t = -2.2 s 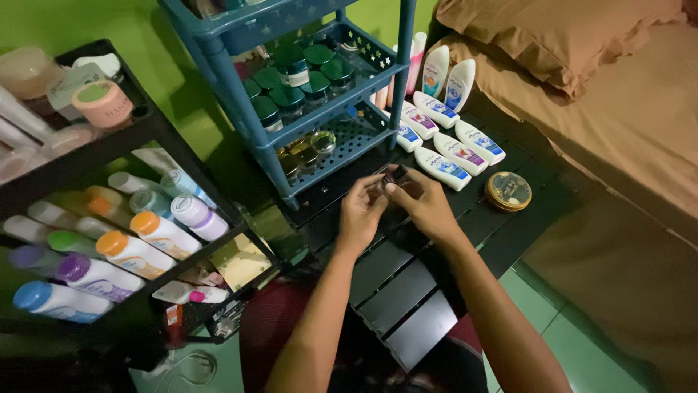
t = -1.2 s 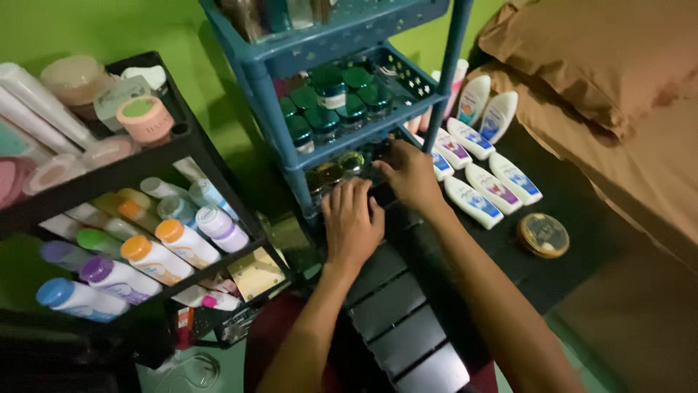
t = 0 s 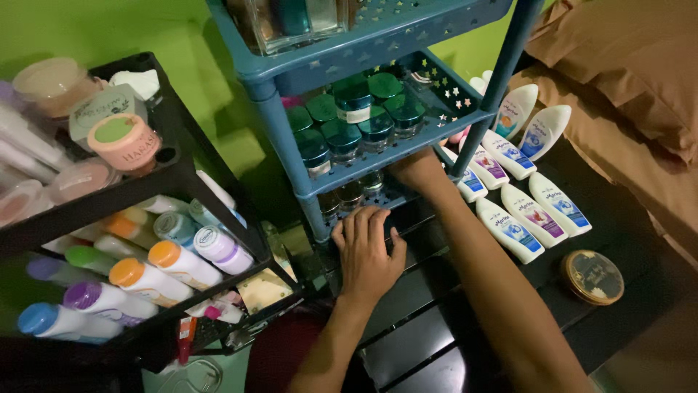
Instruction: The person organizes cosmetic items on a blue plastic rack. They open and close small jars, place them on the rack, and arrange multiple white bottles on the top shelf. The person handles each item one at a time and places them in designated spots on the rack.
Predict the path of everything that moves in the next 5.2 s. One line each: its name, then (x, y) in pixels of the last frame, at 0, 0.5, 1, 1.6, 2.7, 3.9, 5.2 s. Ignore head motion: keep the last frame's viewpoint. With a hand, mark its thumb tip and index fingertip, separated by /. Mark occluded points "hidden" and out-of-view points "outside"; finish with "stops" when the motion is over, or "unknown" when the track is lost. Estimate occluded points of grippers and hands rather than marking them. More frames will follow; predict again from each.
round gold jar: (589, 281) (589, 281) (589, 281) (573, 280) (486, 266) (453, 257) (429, 251)
gold jar lid with dark label: (593, 275) (593, 275) (593, 275) (580, 276) (495, 267) hidden (505, 267)
left hand: (393, 232)/(386, 211) (409, 242)/(408, 224) (533, 300)/(525, 259) (529, 302)/(527, 262) (479, 285)/(471, 236) (459, 271)/(460, 245) (403, 228)/(436, 232)
right hand: (384, 155)/(381, 145) (467, 240)/(477, 230) (555, 286)/(642, 276) (546, 285)/(612, 268) (523, 272)/(487, 246) (469, 256)/(460, 245) (550, 303)/(505, 239)

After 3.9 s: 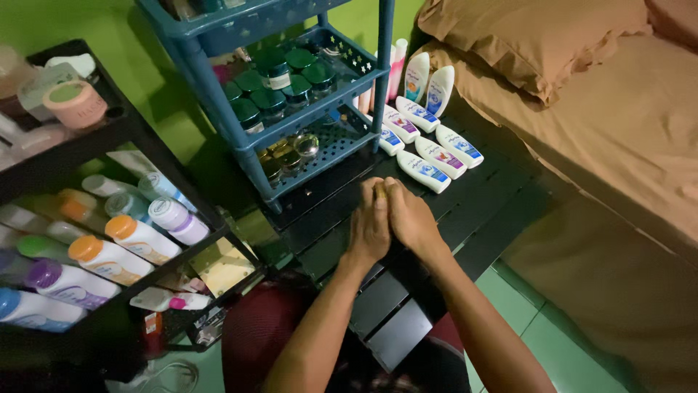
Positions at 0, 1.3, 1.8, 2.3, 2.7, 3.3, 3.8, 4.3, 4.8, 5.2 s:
round gold jar: (380, 192) (366, 199) (360, 186) (364, 185) (355, 186) (358, 189) (365, 186) (358, 186) (348, 193) (349, 194)
left hand: (378, 194)/(382, 180) (339, 181)/(368, 181) (333, 176)/(359, 170) (338, 179)/(359, 170) (325, 175)/(357, 172) (333, 177)/(358, 165) (350, 186)/(358, 167) (333, 180)/(355, 170) (321, 178)/(358, 173) (323, 179)/(362, 177)
right hand: (389, 186)/(386, 185) (437, 192)/(405, 159) (432, 182)/(399, 173) stops

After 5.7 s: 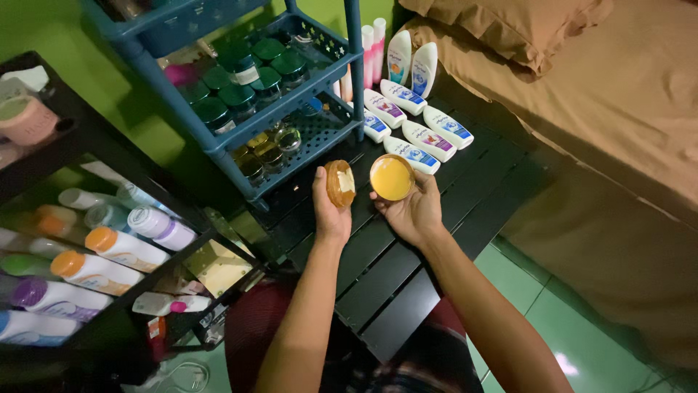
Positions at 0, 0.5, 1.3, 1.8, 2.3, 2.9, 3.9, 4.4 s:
round gold jar: (340, 183) (331, 181) (347, 181) (357, 184) (362, 187) (362, 186) (352, 184) (354, 186)
gold jar lid with dark label: (390, 178) (390, 178) (376, 182) (372, 185) (371, 186) (369, 186) (360, 183) (362, 186)
left hand: (315, 173)/(336, 163) (301, 175)/(340, 165) (324, 175)/(341, 160) (349, 176)/(350, 158) (359, 180)/(359, 160) (351, 179)/(360, 163) (323, 170)/(350, 157) (330, 168)/(361, 163)
right hand: (414, 170)/(385, 166) (415, 169)/(385, 165) (369, 206)/(387, 160) (359, 216)/(377, 162) (359, 217)/(373, 163) (357, 216)/(373, 163) (352, 216)/(373, 159) (348, 216)/(371, 162)

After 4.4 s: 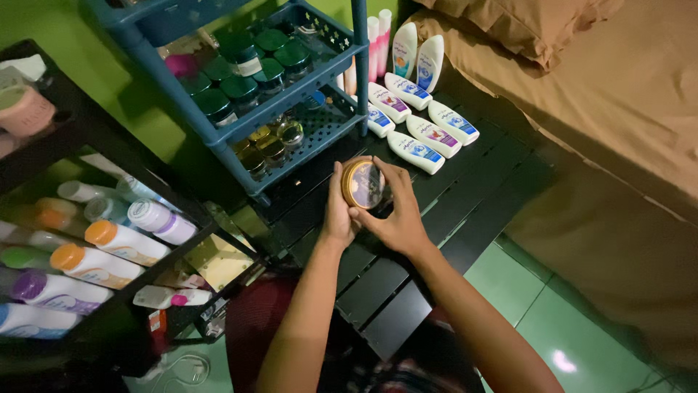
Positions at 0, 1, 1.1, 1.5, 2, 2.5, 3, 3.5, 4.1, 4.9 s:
round gold jar: (359, 183) (365, 186) (364, 186) (368, 182) (367, 178) (366, 181) (358, 177) (331, 137) (314, 126) (316, 128)
gold jar lid with dark label: (366, 183) (372, 186) (372, 186) (375, 183) (373, 176) (368, 180) (358, 172) (332, 131) (313, 122) (316, 122)
left hand: (334, 165)/(366, 160) (349, 172)/(370, 162) (349, 172)/(370, 163) (353, 174)/(373, 165) (343, 167)/(361, 151) (339, 164)/(360, 155) (343, 169)/(345, 162) (307, 172)/(302, 151) (319, 174)/(301, 150) (325, 179)/(310, 153)
right hand: (352, 214)/(377, 159) (359, 206)/(379, 174) (359, 206)/(380, 174) (365, 200)/(382, 180) (359, 200)/(387, 160) (357, 208)/(383, 160) (355, 203)/(364, 163) (334, 156)/(340, 125) (314, 130)/(316, 114) (357, 169)/(371, 159)

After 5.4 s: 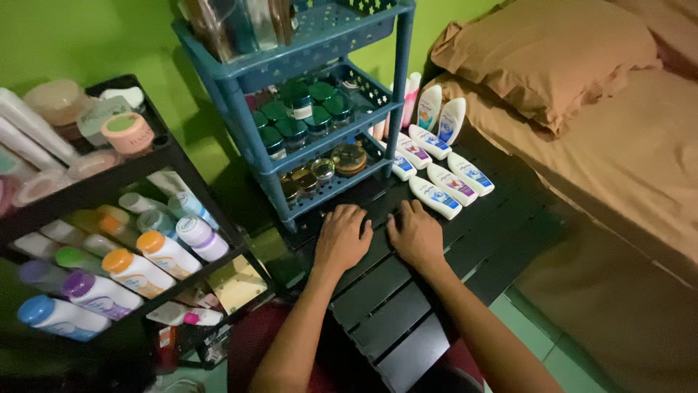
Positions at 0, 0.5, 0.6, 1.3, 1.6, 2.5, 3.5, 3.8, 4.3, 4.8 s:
white bottle with teal and orange label: (429, 109) (429, 109) (429, 109) (429, 109) (429, 109) (429, 109) (433, 97) (448, 112) (425, 174) (406, 173)
left hand: (368, 221)/(360, 211) (368, 224)/(362, 214) (368, 224)/(362, 215) (367, 225)/(361, 216) (369, 224)/(362, 213) (413, 177)/(411, 165) (414, 182)/(414, 171) (415, 172)/(412, 160) (416, 185)/(424, 183) (402, 192)/(404, 187)
right hand: (389, 217)/(402, 205) (390, 219)/(403, 205) (389, 219)/(402, 214) (390, 220)/(402, 208) (393, 216)/(404, 213) (454, 134)/(466, 126) (438, 95)/(444, 81) (468, 100)/(471, 89) (440, 157)/(431, 159) (419, 187)/(413, 175)

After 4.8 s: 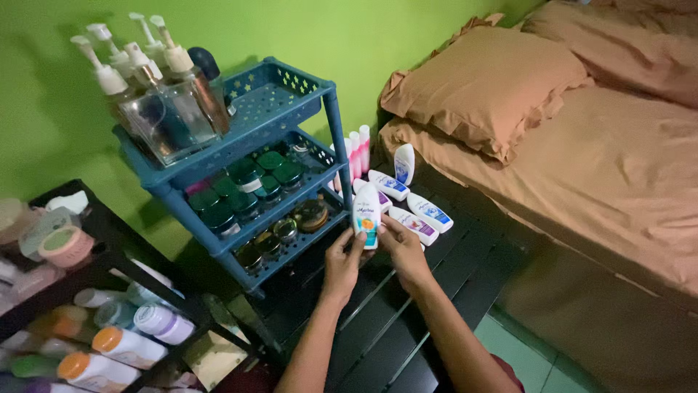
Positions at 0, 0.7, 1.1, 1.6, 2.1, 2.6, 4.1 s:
white bottle with teal and orange label: (366, 216) (364, 149) (265, 27) (245, 70) (240, 66) (236, 64) (227, 60)
left hand: (364, 236)/(368, 229) (340, 207)/(330, 183) (166, 115)/(138, 86) (171, 110)/(133, 71) (174, 114)/(131, 73) (175, 111)/(130, 69) (381, 247)/(368, 221)
right hand: (380, 228)/(374, 216) (348, 179)/(359, 156) (253, 70)/(267, 30) (246, 105)/(255, 82) (243, 98)/(253, 76) (236, 102)/(246, 77) (388, 239)/(400, 216)

